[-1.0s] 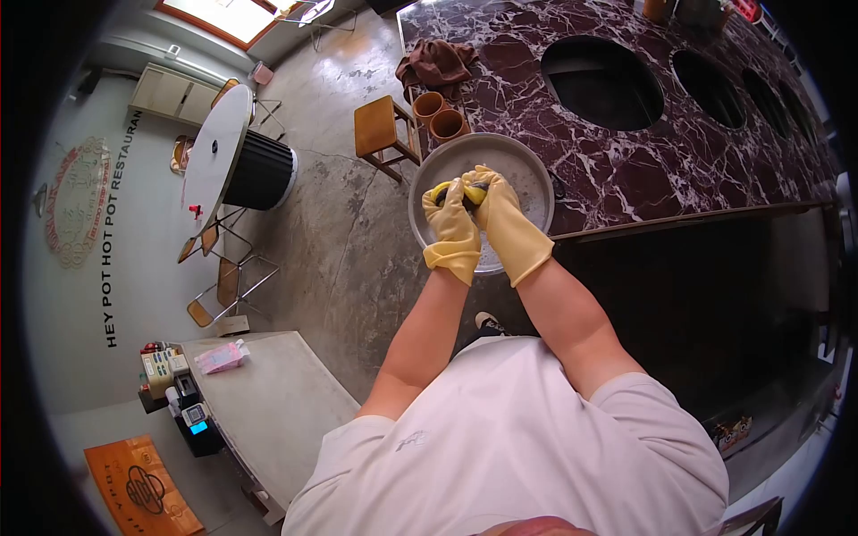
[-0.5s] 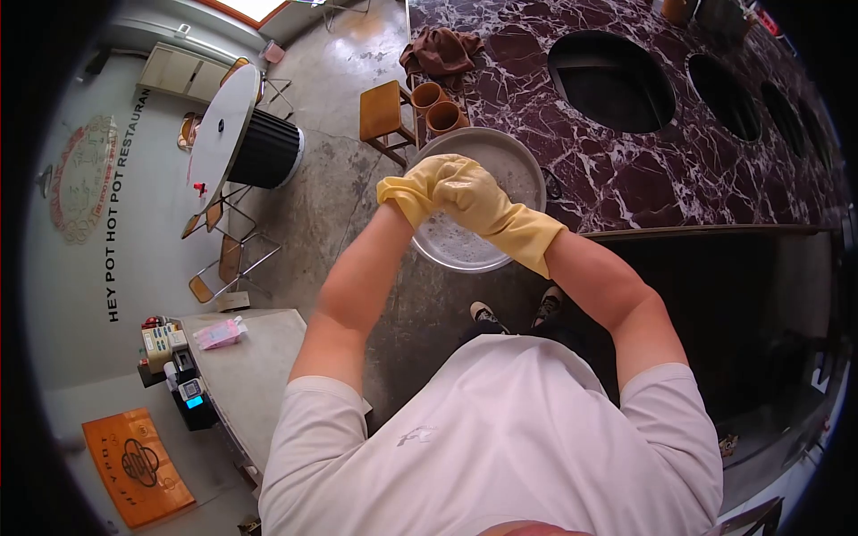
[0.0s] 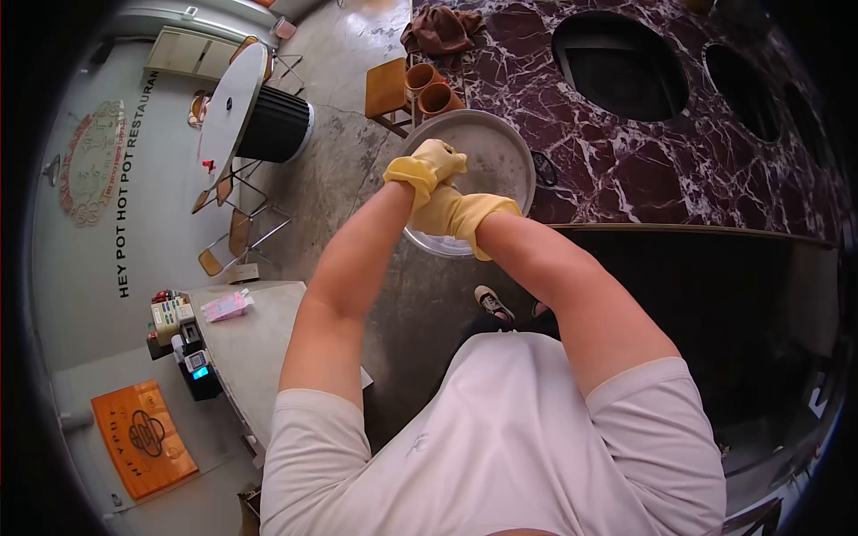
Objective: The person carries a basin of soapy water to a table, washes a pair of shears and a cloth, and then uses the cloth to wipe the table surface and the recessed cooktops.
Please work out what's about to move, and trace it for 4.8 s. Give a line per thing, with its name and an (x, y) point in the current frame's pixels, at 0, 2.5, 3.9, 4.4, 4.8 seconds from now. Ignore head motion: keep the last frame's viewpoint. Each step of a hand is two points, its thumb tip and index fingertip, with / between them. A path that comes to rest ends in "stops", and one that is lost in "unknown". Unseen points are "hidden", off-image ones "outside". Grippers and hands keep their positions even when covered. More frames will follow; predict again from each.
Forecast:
dark gray and yellow cloth: hidden (658, 204) (721, 144) (536, 79) outside
left hand: (467, 161)/(460, 169) (650, 201)/(639, 177) (460, 357)/(459, 351) (503, 350)/(501, 348) (557, 340)/(551, 339)
right hand: (412, 218)/(406, 208) (670, 215)/(672, 181) (701, 140)/(716, 128) (528, 94)/(518, 71) outside

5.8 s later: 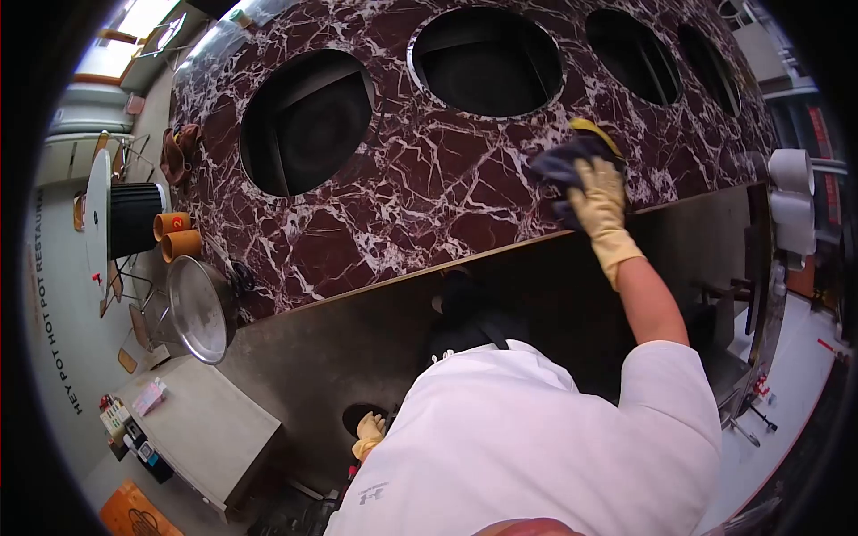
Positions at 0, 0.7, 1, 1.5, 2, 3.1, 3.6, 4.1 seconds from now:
dark gray and yellow cloth: (579, 167) (386, 36) outside (542, 154) (683, 165) (671, 48) (678, 161) (735, 125)
left hand: (373, 416)/(374, 411) (430, 345)/(423, 338) (468, 382)/(464, 379) (477, 376)/(471, 370) (482, 373)/(477, 367) (583, 345)/(574, 345) (596, 308)/(586, 304) (653, 201)/(643, 189)
right hand: (572, 190)/(580, 160) (379, 46)/(373, 27) (506, 3)/outside (548, 186)/(537, 149) (684, 190)/(687, 158) (666, 49)/(667, 34) (684, 187)/(676, 160) (729, 133)/(733, 122)

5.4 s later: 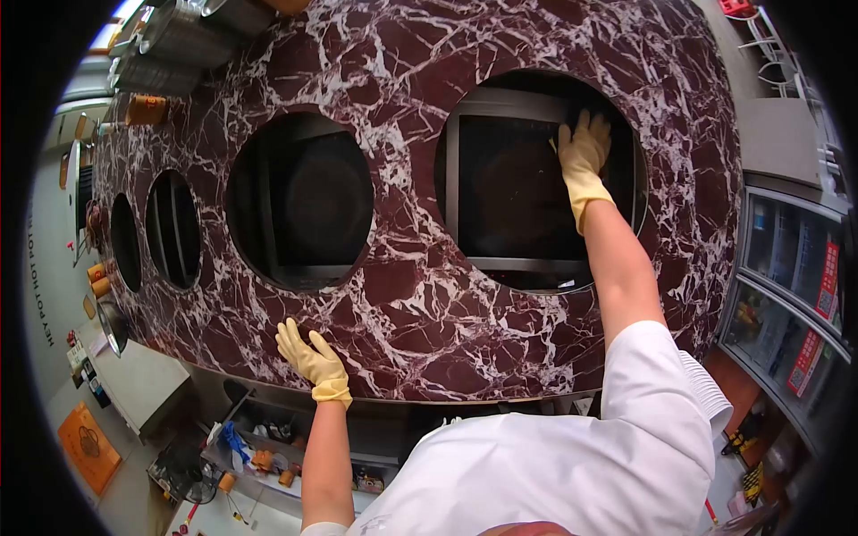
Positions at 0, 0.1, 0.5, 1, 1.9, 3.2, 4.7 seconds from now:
dark gray and yellow cloth: (576, 131) (521, 110) (538, 115) (558, 115) (465, 204) (340, 193) (321, 173)
left hand: (313, 332)/(289, 320) (313, 332)/(289, 320) (313, 331)/(290, 319) (313, 331)/(291, 319) (313, 332)/(291, 320) (204, 339)/(189, 333) (200, 334)/(188, 328)
right hand: (558, 123)/(580, 105) (507, 131)/(510, 103) (550, 130)/(530, 115) (555, 119)/(545, 100) (462, 215)/(450, 210) (346, 174)/(357, 162) (319, 184)/(300, 181)

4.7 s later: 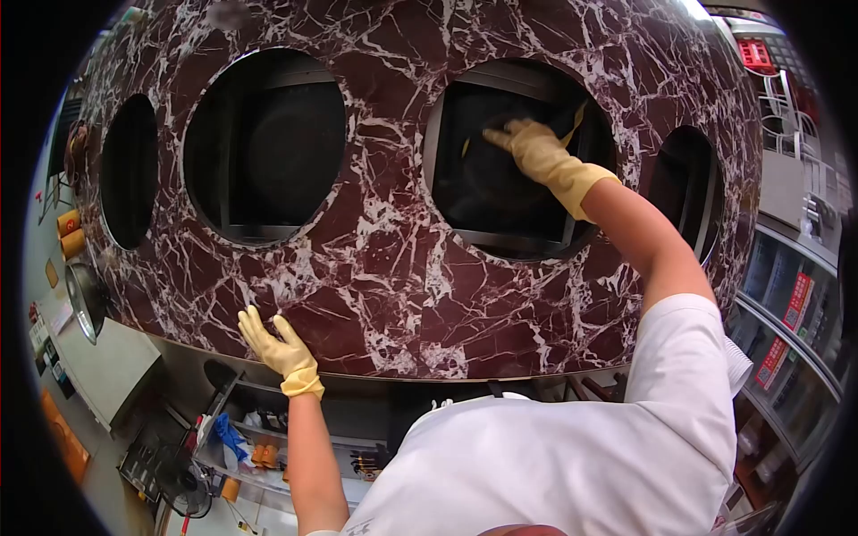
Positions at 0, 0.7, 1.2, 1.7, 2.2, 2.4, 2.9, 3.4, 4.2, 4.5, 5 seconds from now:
dark gray and yellow cloth: (526, 134) (497, 221) (295, 108) (289, 140) (248, 180) (271, 140) (314, 89) (288, 91) (311, 175) (162, 153) (190, 139)
left hand: (276, 315)/(250, 307) (276, 315)/(248, 307) (236, 325)/(215, 312) (169, 304)/(153, 299) (170, 304)/(154, 298) (171, 303)/(156, 297) (171, 303)/(155, 298) (170, 304)/(155, 298) (170, 309)/(155, 298) (138, 308)/(127, 298) (119, 295)/(109, 288)
right hand: (520, 145)/(485, 132) (495, 210)/(504, 192) (287, 91)/(302, 71) (276, 158)/(283, 129) (243, 188)/(244, 166) (258, 132)/(257, 125) (300, 96)/(317, 60) (284, 106)/(279, 98) (301, 176)/(313, 162) (159, 158)/(165, 148) (187, 117)/(199, 106)

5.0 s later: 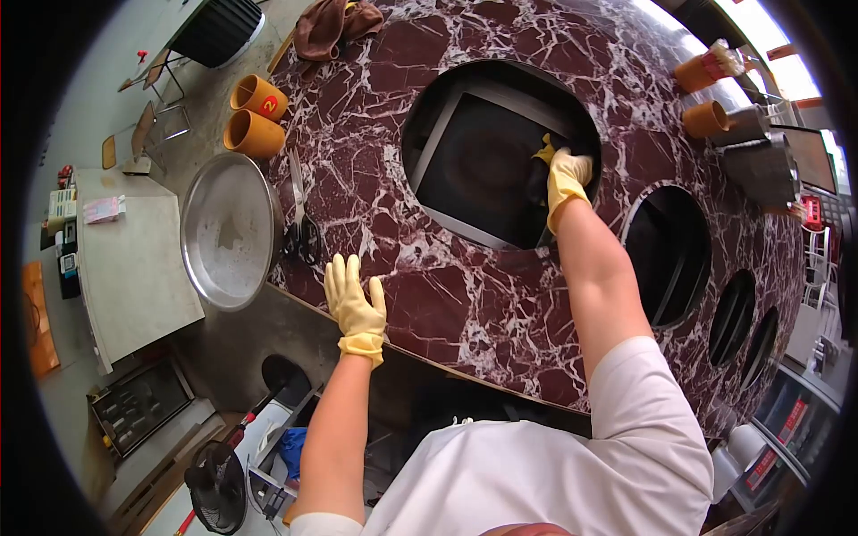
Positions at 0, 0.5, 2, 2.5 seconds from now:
dark gray and yellow cloth: (544, 166) (497, 123) (509, 226) (465, 164)
right hand: (564, 149)/(577, 150) (485, 122)/(485, 116) (498, 220)/(496, 223) (459, 137)/(459, 127)

